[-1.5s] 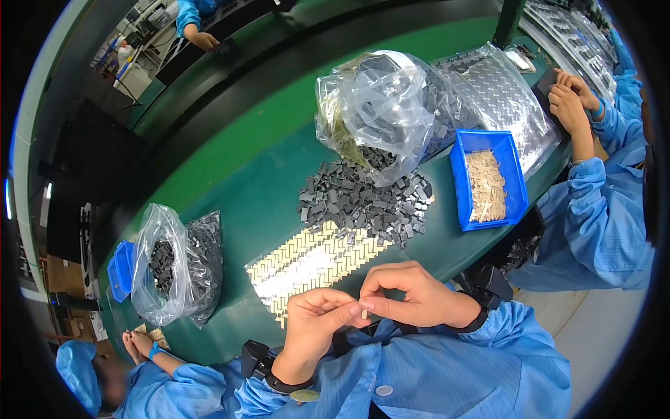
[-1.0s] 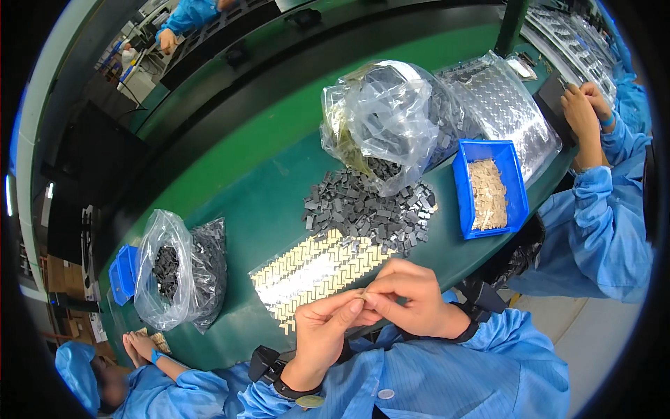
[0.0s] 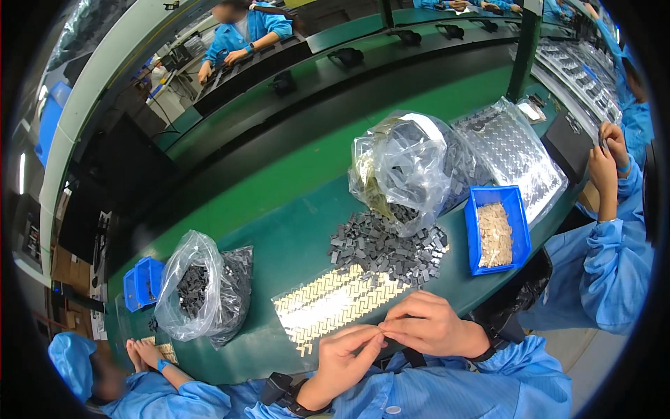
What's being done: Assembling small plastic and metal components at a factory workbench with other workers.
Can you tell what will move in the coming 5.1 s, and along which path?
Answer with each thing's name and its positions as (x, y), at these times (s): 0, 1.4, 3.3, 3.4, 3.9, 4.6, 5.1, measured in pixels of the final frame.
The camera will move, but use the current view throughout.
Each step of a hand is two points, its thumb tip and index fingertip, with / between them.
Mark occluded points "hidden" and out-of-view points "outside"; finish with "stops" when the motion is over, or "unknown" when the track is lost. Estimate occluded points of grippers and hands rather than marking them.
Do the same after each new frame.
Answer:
tan sticker backing paper: (381, 332) (379, 334) (371, 335) (372, 335) (501, 230) (446, 259) (446, 259)
small black adhesive sticker: hidden hidden (373, 333) (375, 333) (352, 321) (381, 329) (386, 334)
left hand: (380, 338)/(383, 330) (378, 343)/(383, 336) (372, 339)/(370, 328) (374, 338)/(373, 326) (351, 330)/(349, 322) (377, 340)/(380, 334) (380, 343)/(385, 337)
right hand: (392, 334)/(388, 325) (388, 337)/(388, 331) (382, 333)/(373, 331) (385, 332)/(375, 330) (508, 231)/(509, 231) (512, 225)/(514, 222) (455, 276)/(458, 267)

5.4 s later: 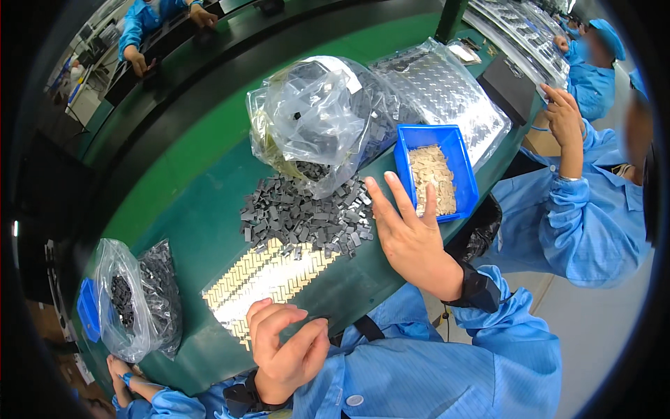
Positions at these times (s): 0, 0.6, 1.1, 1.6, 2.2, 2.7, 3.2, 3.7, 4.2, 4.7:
tan sticker backing paper: (383, 233) (390, 261) (411, 291) hidden hidden hidden hidden hidden hidden hidden
small black adhesive sticker: (323, 317) (319, 319) (324, 319) (325, 316) (348, 324) (348, 326) (346, 269) (342, 269) (313, 274) (316, 270)
left hand: (319, 329)/(320, 325) (316, 332)/(314, 326) (320, 331)/(321, 326) (320, 328)/(323, 323) (334, 338)/(345, 336) (333, 338)/(342, 332) (267, 260)/(255, 247) (265, 255)/(260, 252) (308, 321)/(317, 317) (314, 320)/(308, 294)
right hand: (385, 228)/(385, 214) (400, 282)/(404, 267) (413, 284)/(412, 281) (461, 173)/(463, 167) (364, 321)/(360, 315) (356, 327)/(356, 319) (356, 273)/(356, 268) (350, 273)/(349, 266) (335, 316)/(317, 274) (327, 315)/(322, 272)

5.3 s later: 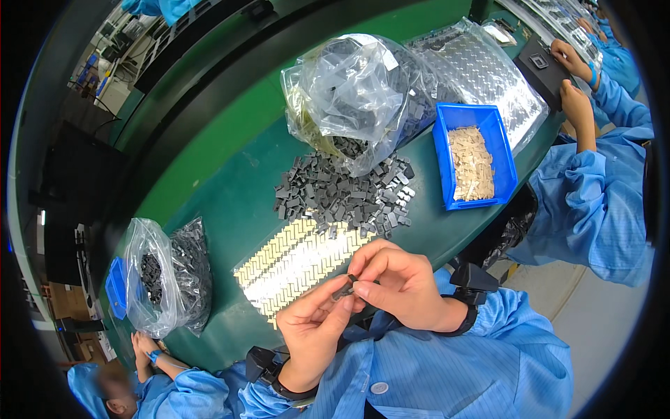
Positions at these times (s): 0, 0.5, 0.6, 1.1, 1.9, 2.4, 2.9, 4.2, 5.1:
small black plastic plate: (342, 291) (345, 293) (345, 293) (345, 293) (345, 292) (348, 297) (351, 306) hidden hidden
left hand: (347, 302)/(343, 277) (351, 303)/(346, 276) (351, 303)/(346, 276) (351, 303)/(345, 277) (340, 305)/(338, 286) (349, 307)/(347, 275) (359, 313)/(358, 283) (145, 321)/(120, 308) (283, 335)/(265, 302)
right hand: (359, 289)/(360, 287) (358, 292)/(363, 289) (359, 293)/(364, 290) (358, 294)/(363, 290) (352, 296)/(357, 281) (362, 295)/(357, 294) (357, 305)/(360, 306) (310, 329)/(314, 324) (290, 326)/(286, 320)

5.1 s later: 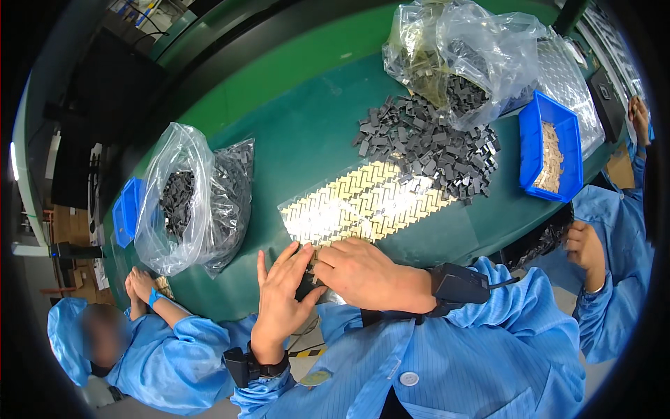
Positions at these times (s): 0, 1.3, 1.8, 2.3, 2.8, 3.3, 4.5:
tan sticker backing paper: (315, 280) (395, 278) (416, 278) (408, 271) (408, 272) (405, 266) (558, 154)
small black adhesive sticker: hidden hidden hidden hidden hidden (406, 269) (374, 256)
left hand: (318, 292)/(311, 249) (390, 288)/(404, 281) (406, 287)/(420, 279) (403, 285)/(414, 271) (402, 281)/(409, 272) (402, 275)/(408, 264) (378, 266)/(376, 255)
right hand: (332, 282)/(330, 274) (410, 292)/(411, 284) (422, 275)/(423, 264) (425, 286)/(427, 272) (425, 268)/(427, 260) (420, 272)/(417, 265) (566, 162)/(566, 160)

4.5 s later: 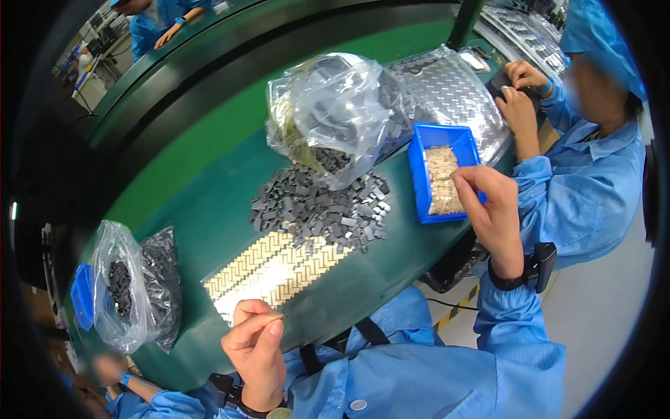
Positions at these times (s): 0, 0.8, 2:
small black adhesive sticker: (277, 317) (347, 328) hidden
left hand: (283, 325)/(279, 316) (335, 344)/(349, 339) (322, 300)/(322, 285)
right hand: (459, 183)/(459, 181) (357, 326)/(354, 322) (343, 310)/(352, 275)

